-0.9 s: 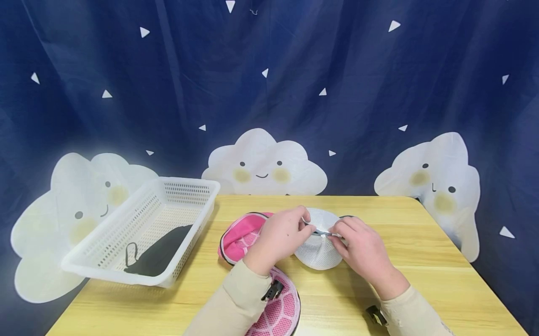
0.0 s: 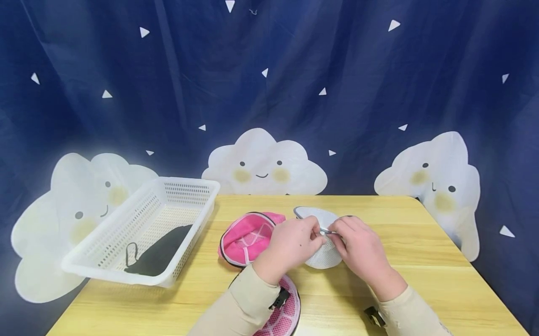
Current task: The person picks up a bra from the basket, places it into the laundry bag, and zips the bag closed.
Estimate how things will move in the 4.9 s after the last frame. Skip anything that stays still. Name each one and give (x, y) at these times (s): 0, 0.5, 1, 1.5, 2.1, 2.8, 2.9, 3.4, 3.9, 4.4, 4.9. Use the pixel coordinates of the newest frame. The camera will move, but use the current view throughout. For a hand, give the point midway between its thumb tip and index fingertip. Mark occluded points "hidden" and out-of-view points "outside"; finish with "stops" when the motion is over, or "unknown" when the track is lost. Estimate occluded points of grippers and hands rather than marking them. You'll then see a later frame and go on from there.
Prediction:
left hand: (319, 239) (320, 240) (316, 236) (314, 235) (315, 236) (309, 233) (308, 233) (308, 233) (311, 236) (315, 239) (314, 239)

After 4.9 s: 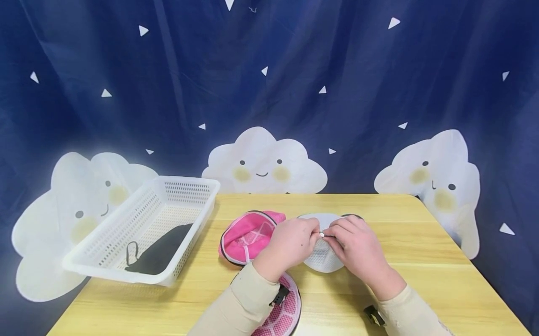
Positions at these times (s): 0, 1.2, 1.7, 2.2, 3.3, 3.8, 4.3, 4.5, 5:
right hand: (324, 236) (338, 228) (332, 232) (327, 234) (324, 239) (324, 239) (327, 237) stops

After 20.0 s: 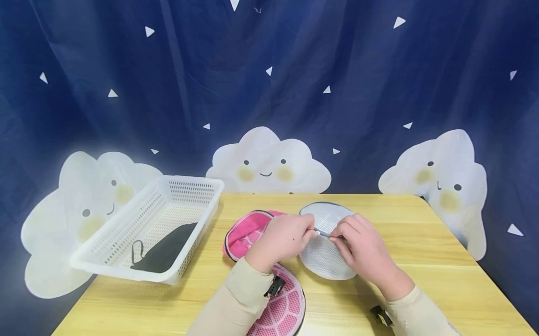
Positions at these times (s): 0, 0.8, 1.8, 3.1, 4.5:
left hand: (311, 236) (311, 235) (321, 243) (314, 237) (313, 237)

